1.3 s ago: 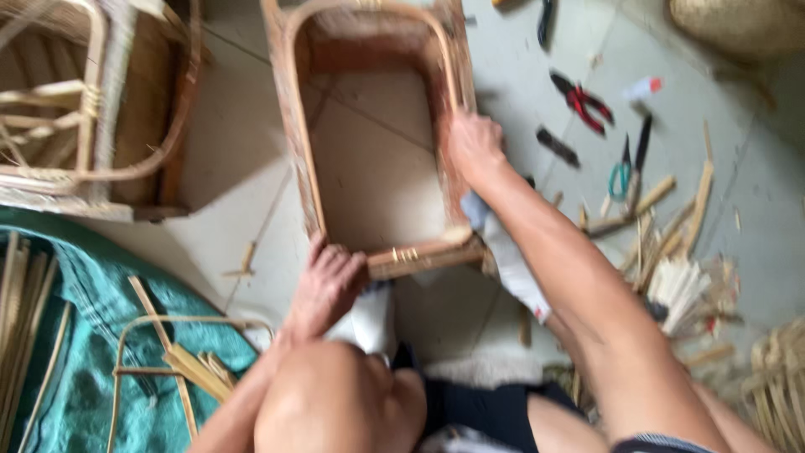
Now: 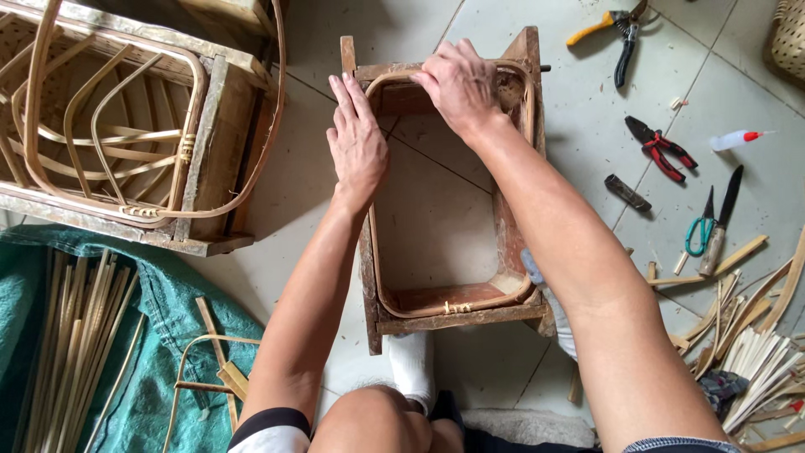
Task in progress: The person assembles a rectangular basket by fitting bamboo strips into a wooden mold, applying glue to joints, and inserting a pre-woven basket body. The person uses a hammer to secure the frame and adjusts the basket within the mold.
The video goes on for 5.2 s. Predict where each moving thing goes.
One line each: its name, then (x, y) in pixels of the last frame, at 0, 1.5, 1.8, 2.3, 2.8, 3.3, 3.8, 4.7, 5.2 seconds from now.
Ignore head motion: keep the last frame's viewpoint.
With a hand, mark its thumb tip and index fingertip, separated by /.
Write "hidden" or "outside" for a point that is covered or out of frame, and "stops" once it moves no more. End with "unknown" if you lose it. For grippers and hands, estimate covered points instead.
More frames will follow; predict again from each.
rectangular wooden mold: (447, 191) (450, 222) (448, 197) (444, 179) (440, 192) (442, 191) (444, 174) (452, 191) (456, 198)
small bound rattan hoop: (450, 189) (450, 218) (448, 194) (447, 176) (443, 190) (445, 192) (446, 175) (450, 190) (456, 197)
left hand: (365, 129)/(344, 78) (377, 99)/(356, 75) (426, 78)/(434, 35) (478, 78)/(484, 66) (468, 83)/(481, 64) (482, 84)/(491, 67) (478, 91)/(483, 84) (473, 96)/(470, 40) (419, 90)/(429, 37)
right hand: (417, 79)/(432, 81) (438, 105)/(434, 85) (496, 87)/(492, 64) (527, 127)/(558, 93) (530, 143)/(548, 111) (525, 153)/(543, 119) (528, 148)/(545, 113) (512, 155)/(552, 137) outside/(549, 3)

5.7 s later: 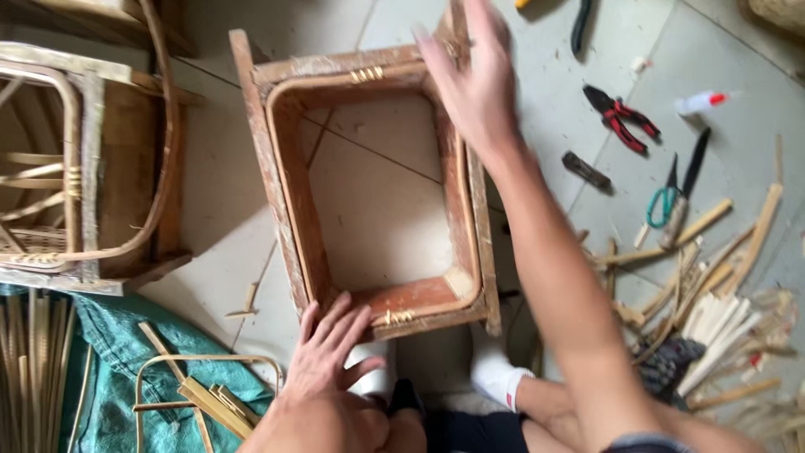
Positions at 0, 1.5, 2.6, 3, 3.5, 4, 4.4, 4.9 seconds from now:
rectangular wooden mold: (375, 195) (370, 192) (353, 170) (268, 219) stops
small bound rattan hoop: (375, 196) (326, 198) stops
large bound rattan hoop: (53, 126) (53, 126) (53, 126) (53, 126) (6, 101) (206, 102) (375, 136) (376, 141)
left hand: (366, 334)/(348, 291) (168, 52)/(228, 61) (347, 286)/(322, 264) (205, 314)/(208, 306) (137, 278)/(118, 271) (87, 336)/(122, 341) (289, 268)/(267, 236) (341, 332)/(323, 296)

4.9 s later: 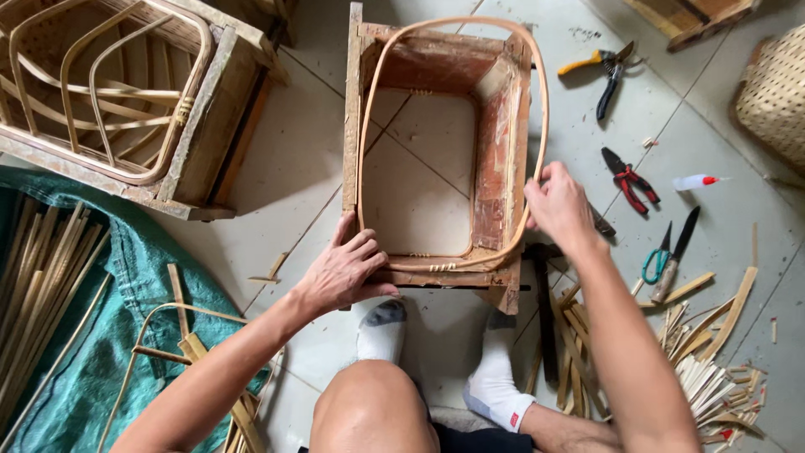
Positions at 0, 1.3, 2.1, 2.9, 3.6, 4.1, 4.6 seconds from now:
rectangular wooden mold: (438, 157) (451, 163) (439, 170) (425, 188) (426, 172) stops
large bound rattan hoop: (450, 145) (431, 150) (428, 141) (421, 157) (421, 178) (427, 178) (432, 179)
left hand: (393, 294)/(383, 259) (385, 289)/(383, 264) (374, 294)/(377, 270) (365, 308)/(371, 282) (379, 192)/(368, 160) (351, 111)/(337, 56) (374, 77)/(343, 45)
right hand: (531, 182)/(541, 180) (512, 180)/(515, 190) (496, 191)/(506, 199) (492, 202)/(504, 204) (396, 66)/(405, 67) (402, 66)/(412, 69) (405, 67)/(412, 70)

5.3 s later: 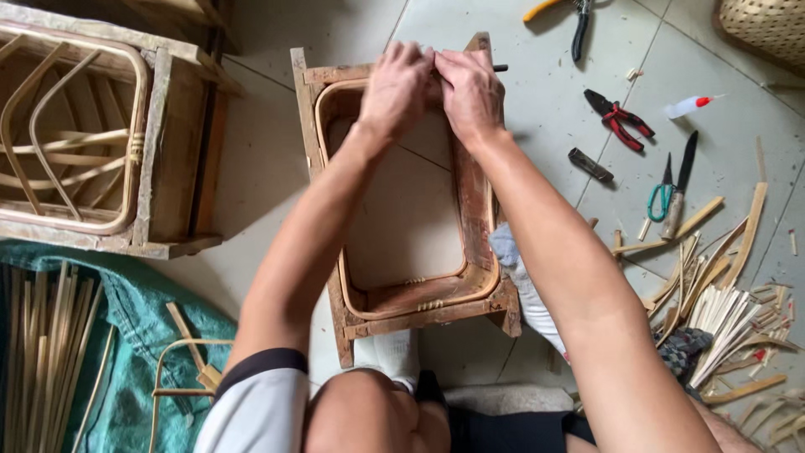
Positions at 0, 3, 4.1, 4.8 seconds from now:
large bound rattan hoop: (407, 191) (403, 184) (395, 196) (391, 204)
left hand: (407, 87)/(413, 56) (387, 88)/(367, 49) (307, 128)/(268, 86) (416, 187)/(446, 114)
right hand: (440, 81)/(436, 62) (456, 171)/(516, 145) (454, 185)/(497, 162) (319, 224)/(323, 219)

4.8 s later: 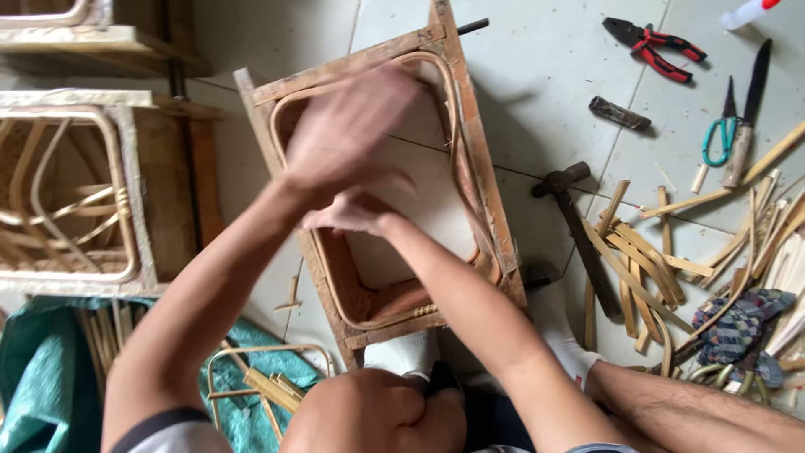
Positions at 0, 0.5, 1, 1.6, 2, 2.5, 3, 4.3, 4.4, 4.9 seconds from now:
rectangular wooden mold: (384, 189) (376, 185) (377, 178) (387, 173) (395, 179) (371, 147) (342, 170) stops
large bound rattan hoop: (384, 189) (371, 193) (374, 182) (383, 174) (384, 181) (369, 115) hidden outside stops
left hand: (390, 172)/(398, 88) (456, 224)/(467, 164) (443, 161)/(487, 132) (322, 176)/(263, 161) (338, 236)/(268, 214) (310, 222)/(258, 189) (85, 304)/(79, 296) (28, 361)/(16, 350) (67, 354)/(55, 342) (67, 396)/(49, 390)
right hand: (309, 224)/(319, 216) (319, 231)/(321, 231) (347, 234)/(349, 217) (442, 147)/(483, 113) (441, 162)/(472, 137) (500, 72)/(518, 78) unknown

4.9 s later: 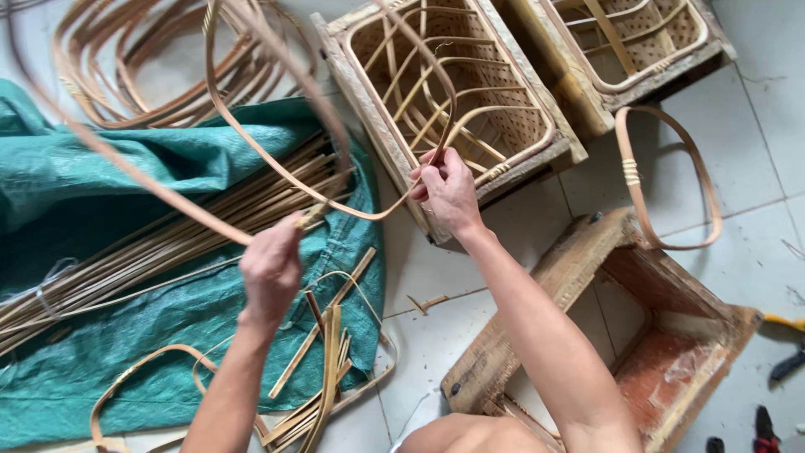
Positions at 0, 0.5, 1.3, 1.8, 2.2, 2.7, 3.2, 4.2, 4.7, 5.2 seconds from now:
large bound rattan hoop: (332, 94) (657, 115) outside outside (695, 327) (617, 361) (683, 407) (622, 340) (610, 345) (593, 340)
large bound rattan hoop: (182, 88) (308, 145) (539, 123) (720, 199) (734, 231) hidden hidden hidden hidden hidden
left hand: (297, 230)/(299, 215) (334, 247)/(341, 236) (496, 226)/(519, 215) (655, 210)/(704, 187) (554, 417)/(580, 405) (503, 419)/(511, 404) (502, 418)/(533, 417) (499, 422)/(498, 399) (484, 420)/(502, 401) (474, 421)/(491, 405)
right hand: (429, 167)/(427, 164) (612, 225)/(604, 216) (706, 341)/(703, 330) (696, 452)/(698, 441) (620, 449)/(623, 442) (642, 450)/(646, 448) outside (666, 425)/(664, 420) (669, 393)/(664, 400) (637, 396)/(637, 403)

